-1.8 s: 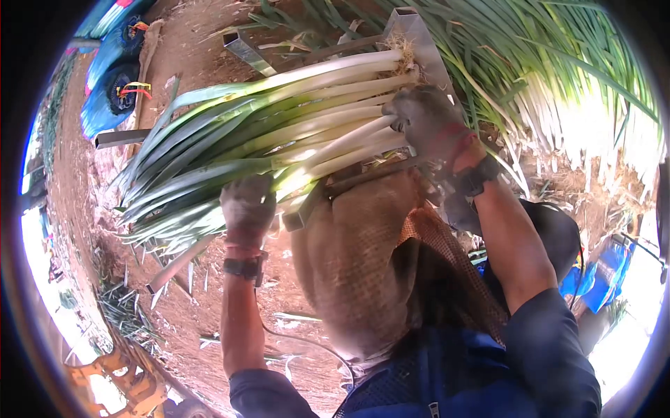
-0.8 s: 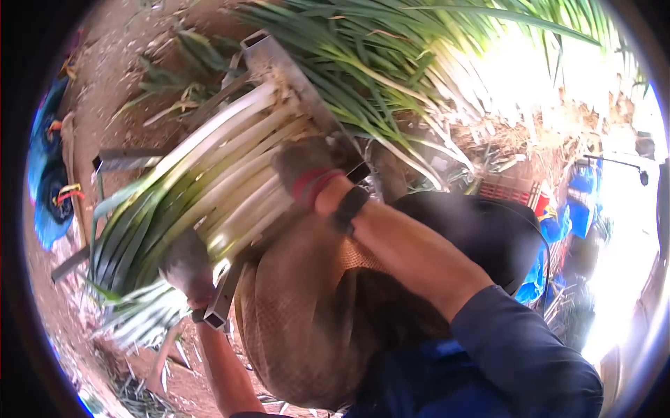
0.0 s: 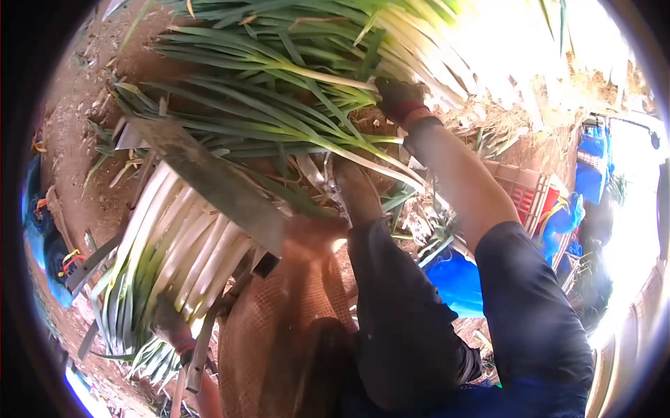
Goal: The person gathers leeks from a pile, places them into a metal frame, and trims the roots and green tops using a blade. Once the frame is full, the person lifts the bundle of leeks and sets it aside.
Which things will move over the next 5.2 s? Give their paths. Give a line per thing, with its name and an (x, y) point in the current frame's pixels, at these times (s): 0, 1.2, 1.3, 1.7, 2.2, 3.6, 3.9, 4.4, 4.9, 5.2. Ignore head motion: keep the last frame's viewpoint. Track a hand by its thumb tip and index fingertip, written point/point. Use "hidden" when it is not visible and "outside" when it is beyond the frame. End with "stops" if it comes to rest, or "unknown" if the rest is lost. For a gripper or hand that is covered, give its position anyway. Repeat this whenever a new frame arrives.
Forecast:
bunch of leeks: (304, 104) (325, 129) (321, 129) (347, 167) (441, 311) (150, 271) (148, 266) hidden hidden hidden
bunch of leeks: hidden hidden hidden hidden hidden hidden hidden (431, 7) (392, 13) (369, 188)
left hand: (160, 297)/(166, 299) (160, 298)/(163, 300) (159, 300)/(160, 300) (105, 372)/(94, 335) (450, 392)/(430, 325) (136, 327)/(125, 314) (144, 315)/(125, 301) (129, 343)/(118, 330) (94, 364)/(81, 322) (372, 268)/(369, 212)
right hand: (379, 97)/(380, 86) (402, 183)/(414, 160) (406, 185)/(417, 166) (445, 251)/(439, 241) (516, 389)/(492, 378) (165, 227)/(163, 215) (240, 128)/(254, 101) (470, 62)/(481, 47) (455, 111)/(451, 101) (456, 394)/(447, 330)

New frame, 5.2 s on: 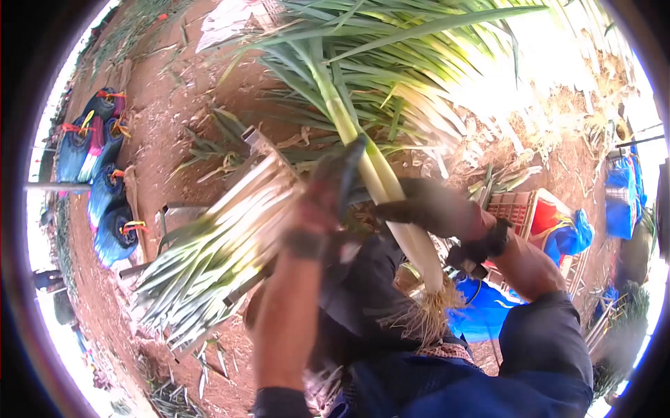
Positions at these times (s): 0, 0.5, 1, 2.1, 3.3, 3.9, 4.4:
bunch of leeks: (361, 152) (384, 193) (392, 217) (239, 279) (238, 277) (244, 267) hidden
left hand: (349, 149)/(359, 155) (370, 190)/(373, 203) (361, 184)/(385, 182) (214, 312)/(225, 312) (184, 306)/(180, 304) (223, 261)/(218, 262) (221, 262)/(218, 264)
right hand: (381, 206)/(391, 207) (422, 252)/(439, 237) (426, 340)/(427, 286) (285, 237)/(269, 231) (278, 239)/(263, 231) (339, 136)/(342, 121) (433, 101)/(430, 86)

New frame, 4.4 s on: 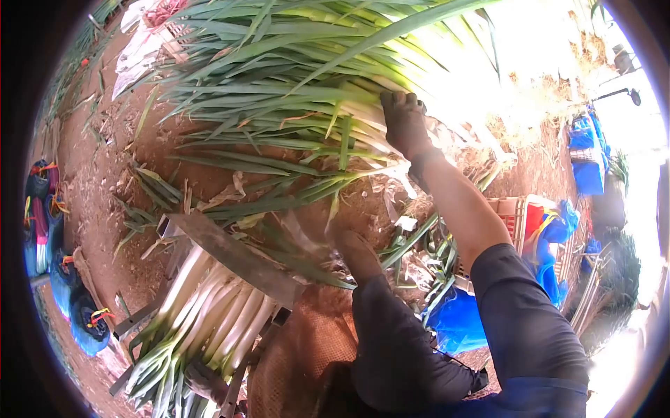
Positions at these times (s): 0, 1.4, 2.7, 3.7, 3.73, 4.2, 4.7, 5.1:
bunch of leeks: (351, 92) (349, 119) (380, 251) (370, 270) (367, 271) (368, 270) (449, 417) hidden
left hand: (196, 362)/(194, 362) (199, 298)/(185, 290) (402, 268)/(404, 261) (401, 287)/(414, 280) (396, 285)/(407, 276) (403, 287)/(410, 284) outside/(317, 357) unknown
right hand: (393, 117)/(387, 98) (389, 150)/(392, 142) (480, 341)/(458, 317) (434, 316)/(424, 304) (436, 325)/(423, 312) (418, 368)/(404, 332) outside/(507, 413) outside

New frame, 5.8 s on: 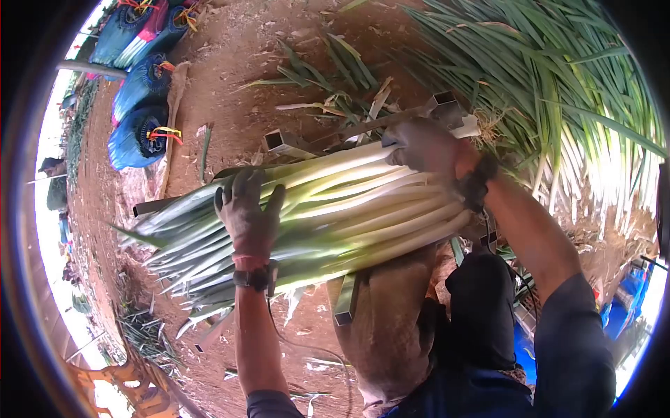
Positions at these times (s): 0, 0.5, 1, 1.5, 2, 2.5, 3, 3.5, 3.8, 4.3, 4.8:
bunch of leeks: hidden hidden hidden hidden (577, 133) (544, 136) (558, 135) (552, 133) (576, 155) (593, 301) (593, 360)
left hand: (275, 191)/(261, 173) (290, 173)/(274, 161) (294, 172)/(282, 166) (277, 179)/(270, 164) (276, 180)/(266, 160) (271, 180)/(260, 162) (272, 179)/(260, 162) (269, 197)/(256, 171) (323, 249)/(310, 208) (580, 268)/(574, 265) (611, 303)/(617, 273)
right hand: (390, 158)/(388, 141) (377, 145)/(372, 131) (391, 141)/(386, 132) (388, 163)/(386, 150) (454, 155)/(447, 145) (531, 189)/(548, 192) (562, 182)/(573, 169) (550, 187)/(555, 180) (558, 202)/(558, 195) (573, 349)/(566, 334) (551, 413)/(569, 382)

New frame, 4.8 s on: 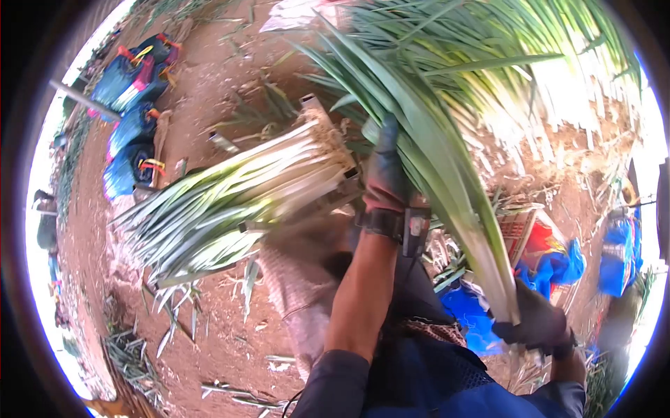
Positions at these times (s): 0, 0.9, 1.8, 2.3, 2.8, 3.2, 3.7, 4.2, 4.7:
bunch of leeks: (445, 188) (246, 162) hidden hidden hidden hidden hidden hidden hidden
bunch of leeks: hidden hidden (431, 101) (412, 105) (379, 156) (387, 170) (346, 132) (232, 207) (244, 207)
left hand: (382, 117)/(403, 109) (220, 196)/(216, 190) (237, 184)/(233, 180) (236, 179)/(235, 175) (382, 156)/(386, 149) (390, 156)/(395, 162) (279, 93)/(296, 78) (186, 234)/(190, 221) (222, 214)/(219, 212)
right hand: (495, 324)/(499, 278) (305, 164)/(299, 156) (455, 125)/(459, 102) (425, 134)/(429, 125) (383, 193)/(391, 183) (397, 196)/(395, 193) (412, 241)/(402, 191) (304, 184)/(282, 169) (313, 186)/(302, 179)

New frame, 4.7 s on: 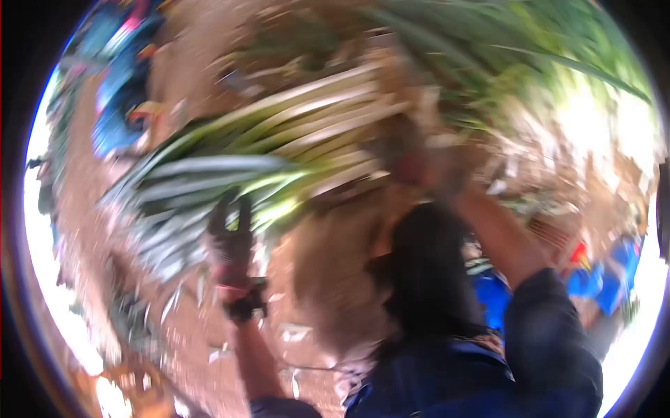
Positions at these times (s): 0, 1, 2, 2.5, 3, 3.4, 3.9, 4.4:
bunch of leeks: hidden (497, 92) (519, 107) (507, 165) (526, 172) (542, 195) (235, 128) (272, 190)
left hand: (244, 203)/(239, 196) (255, 169)/(248, 169) (231, 160)/(230, 149) (521, 166)/(513, 166) (545, 192)/(545, 198) (556, 168)/(554, 165) (81, 230)/(97, 143) (259, 217)/(258, 219)
right hand: (377, 158)/(360, 145) (522, 115)/(522, 111) (533, 136)/(529, 131) (530, 220)/(523, 196) (557, 205)/(533, 215) (561, 299)/(550, 269) (458, 154)/(423, 107) (380, 169)/(353, 148)

